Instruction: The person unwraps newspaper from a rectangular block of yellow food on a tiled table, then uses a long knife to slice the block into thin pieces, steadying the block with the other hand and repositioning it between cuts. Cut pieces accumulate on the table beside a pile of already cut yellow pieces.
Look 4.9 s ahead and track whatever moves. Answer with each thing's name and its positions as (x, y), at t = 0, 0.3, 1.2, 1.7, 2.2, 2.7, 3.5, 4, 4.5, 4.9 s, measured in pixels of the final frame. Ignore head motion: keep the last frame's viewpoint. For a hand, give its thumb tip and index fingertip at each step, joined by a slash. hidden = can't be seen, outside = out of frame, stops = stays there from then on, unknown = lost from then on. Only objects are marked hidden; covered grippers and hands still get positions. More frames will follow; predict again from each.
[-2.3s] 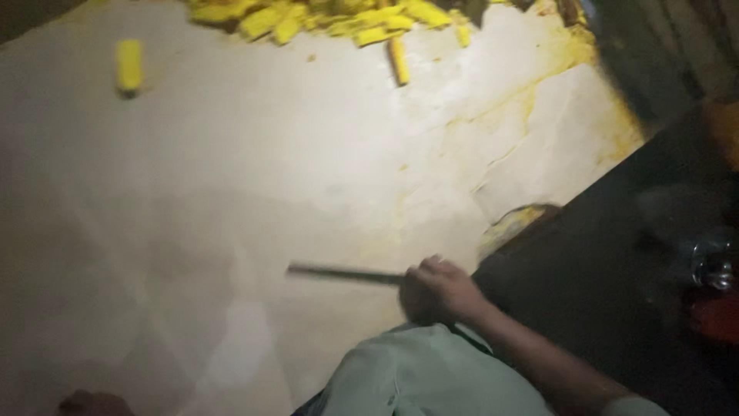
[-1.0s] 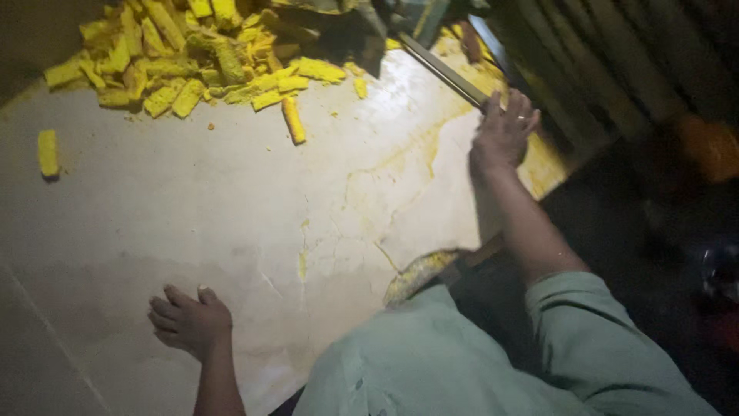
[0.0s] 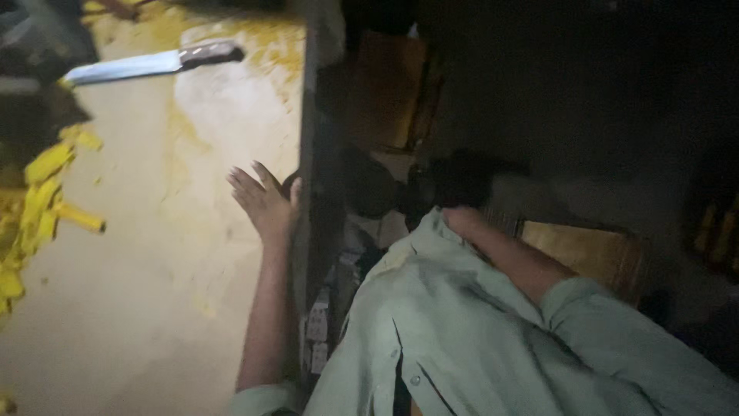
long steel knife with dark handle: outside outside outside outside outside outside (172, 5) (153, 236) (92, 251) (47, 106)
rectangular metal baking tray: (390, 92) (390, 92) (426, 75) (461, 59) (387, 180) (187, 303) (194, 294) (206, 273) (206, 266) (197, 273)
rectangular yellow cake with browned top: (388, 92) (388, 92) hidden hidden hidden (231, 279) (243, 246) (260, 203) (251, 208) (249, 208)
left hand: (300, 181)/(252, 163) (299, 135)/(245, 102) (308, 134)/(257, 95) (304, 114)/(262, 79) (270, 356)/(224, 298) (244, 296)/(217, 290) (222, 326)/(214, 326) (165, 356)/(161, 365) stops
right hand: (439, 214)/(443, 217) (424, 161)/(426, 157) (359, 118)/(357, 127) (422, 34)/(432, 50) (428, 93)/(447, 100) (276, 87)/(276, 70) (198, 42)/(195, 41) (155, 256)/(123, 283) (116, 320)/(122, 325) (107, 190)/(108, 178)

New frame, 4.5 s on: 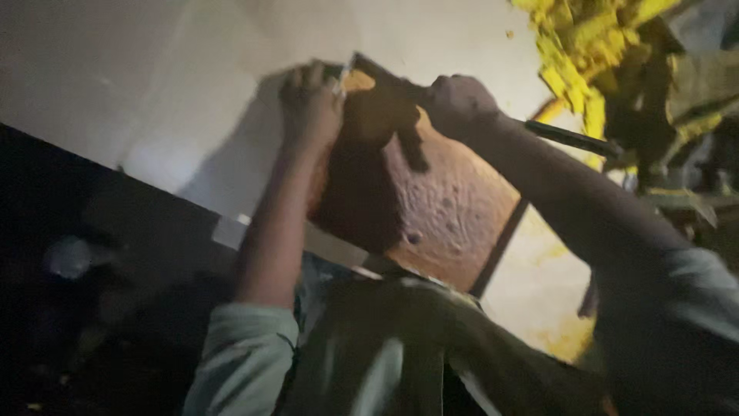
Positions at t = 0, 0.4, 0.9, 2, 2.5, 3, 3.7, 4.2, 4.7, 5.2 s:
long steel knife with dark handle: (502, 116) (637, 193) (545, 261) (543, 330) (422, 294) (544, 371) (355, 221) (328, 178) (446, 232) (551, 280)
rectangular metal baking tray: (416, 179) (419, 179) (414, 194) (414, 205) (423, 206) (424, 207) (425, 210) (420, 204) (414, 212) (406, 214)
rectangular yellow cake with browned top: (416, 185) (417, 182) (411, 194) (411, 207) (422, 206) (421, 207) (420, 209) (416, 204) (411, 213) (400, 213)
left hand: (339, 93)/(333, 84) (349, 105)/(337, 93) (350, 124)/(347, 83) (325, 156)/(315, 128) (313, 147)/(302, 138) unknown
right hand: (431, 103)/(420, 100) (550, 182)/(553, 180) (539, 262)/(545, 211) (508, 343)/(496, 296) (329, 290)/(316, 263) (443, 337)/(443, 321) (344, 231)/(367, 182) (316, 177)/(334, 141) (314, 319)/(324, 287) (537, 281)/(553, 261)

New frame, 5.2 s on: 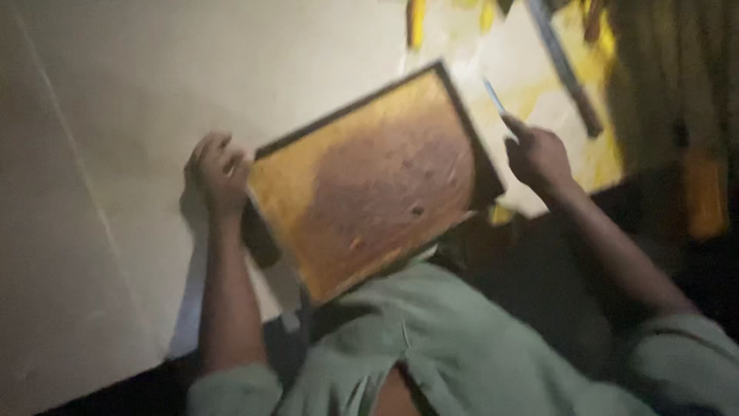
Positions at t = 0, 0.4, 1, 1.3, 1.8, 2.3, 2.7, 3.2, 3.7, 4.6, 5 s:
long steel knife with dark handle: (516, 129) (602, 52) stops
rectangular metal baking tray: (372, 185) (355, 183) (336, 149) (311, 179) (330, 176) (339, 188) (338, 192) (335, 188) (372, 153) outside hidden
rectangular yellow cake with browned top: (367, 188) (347, 186) hidden hidden hidden hidden hidden hidden hidden (327, 187) (327, 187)
left hand: (246, 158)/(242, 151) (227, 162)/(212, 170) (155, 232)/(129, 224) (195, 284)/(183, 273) (204, 203)/(196, 187) (219, 206)/(227, 203) (222, 216)/(234, 221) (227, 214)/(233, 227) (235, 200)/(203, 128) (611, 128)/(620, 75) (424, 200)/(417, 178)
right hand: (509, 140)/(507, 114) (519, 80)/(532, 60) (493, 125)/(489, 103) (448, 190)/(440, 183) (425, 168)/(433, 161) (441, 161)/(435, 153) (435, 171)/(436, 186) (439, 174)/(441, 171) (572, 138)/(556, 105) outside outside

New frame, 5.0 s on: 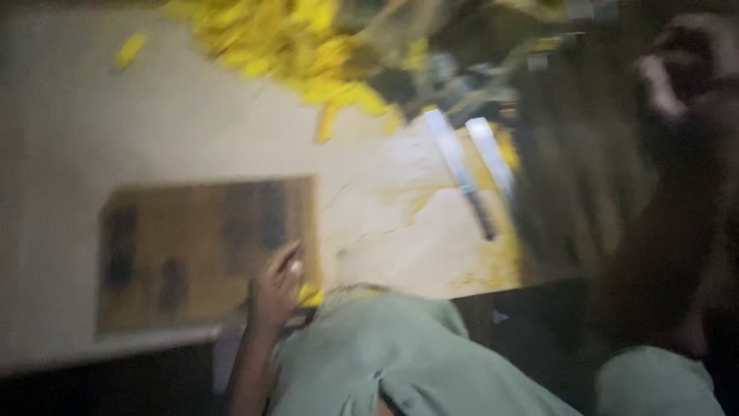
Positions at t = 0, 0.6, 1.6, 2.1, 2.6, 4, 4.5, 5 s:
greasy newspaper sheet: (210, 254) (210, 237) (208, 235) (215, 241) (215, 241) (361, 202) hidden hidden
left hand: (293, 269)/(294, 249) (119, 247)/(114, 230) (214, 264)/(213, 260) (299, 315)/(294, 297) (131, 277)/(102, 255) (261, 279)/(259, 271) (110, 280)/(98, 264) (116, 253)/(81, 235)
right hand: (627, 87)/(639, 59) (335, 242)/(343, 262) (319, 243)/(333, 228) (302, 270)/(289, 293) (357, 215)/(358, 204) (449, 181)/(440, 181) unknown

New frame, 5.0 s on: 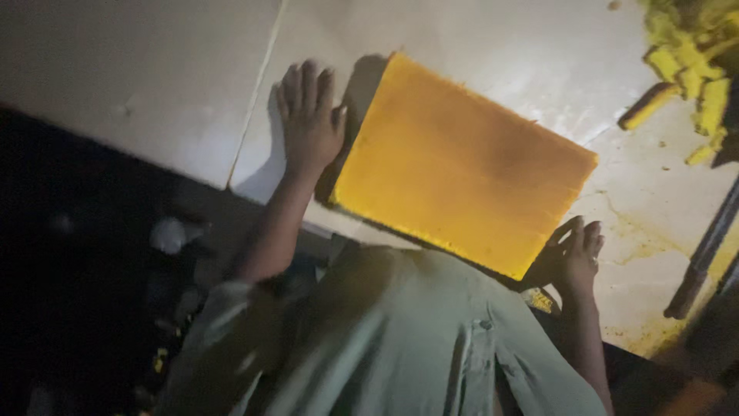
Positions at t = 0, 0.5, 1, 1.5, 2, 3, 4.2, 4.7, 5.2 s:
long knife with wooden handle: (708, 245) (708, 245) (708, 245) (708, 245) (708, 245) (708, 245) (708, 245) (688, 275) (577, 235)
rectangular yellow cake with browned top: (462, 168) (462, 168) (462, 168) (457, 161) (528, 147) (518, 54) (463, 172) stops
left hand: (344, 110)/(327, 72) (325, 182)/(311, 151) (422, 261)/(429, 243) (270, 165)/(322, 150) (418, 168)/(466, 160) (541, 273)/(558, 246) (417, 109)/(416, 61) (399, 217)/(391, 175) (343, 187)/(360, 132)
right hand: (553, 246)/(580, 217) (549, 231)/(574, 201) (555, 238)/(550, 228) (557, 216)/(534, 226) (651, 231)/(609, 222) (509, 286)/(510, 273) (617, 157)/(656, 149) (647, 290)/(665, 287) (518, 248)/(564, 245)

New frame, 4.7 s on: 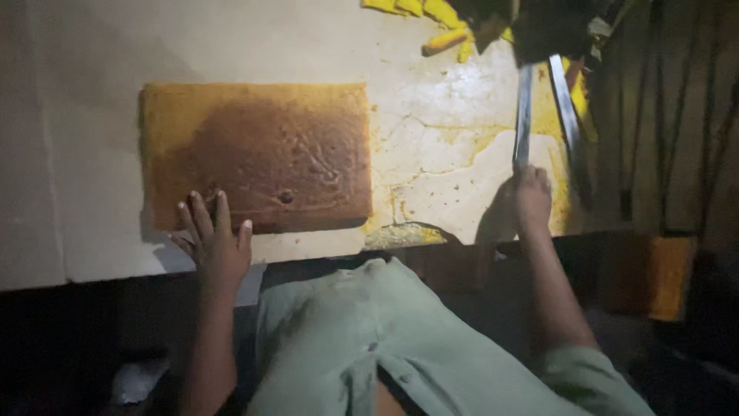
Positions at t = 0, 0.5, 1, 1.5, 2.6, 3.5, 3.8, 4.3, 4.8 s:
long knife with wooden handle: (523, 144) (397, 157) (264, 132) (268, 131) (272, 241) (208, 112) (207, 107) (194, 132) (223, 263)
left hand: (248, 224)/(217, 192) (192, 226)/(162, 169) (204, 236)/(169, 168) (229, 222)/(242, 173) (264, 212)/(256, 158) (175, 230)/(179, 191) (176, 233)/(181, 198) (178, 205)/(186, 170) (200, 221)/(179, 167)
right hand: (516, 178)/(528, 167) (383, 200)/(412, 175) (280, 169)/(291, 144) (284, 172)/(294, 159) (289, 248)/(298, 248) (228, 168)/(244, 141) (222, 172)/(241, 150) (201, 157)/(231, 138) (243, 284)/(256, 262)

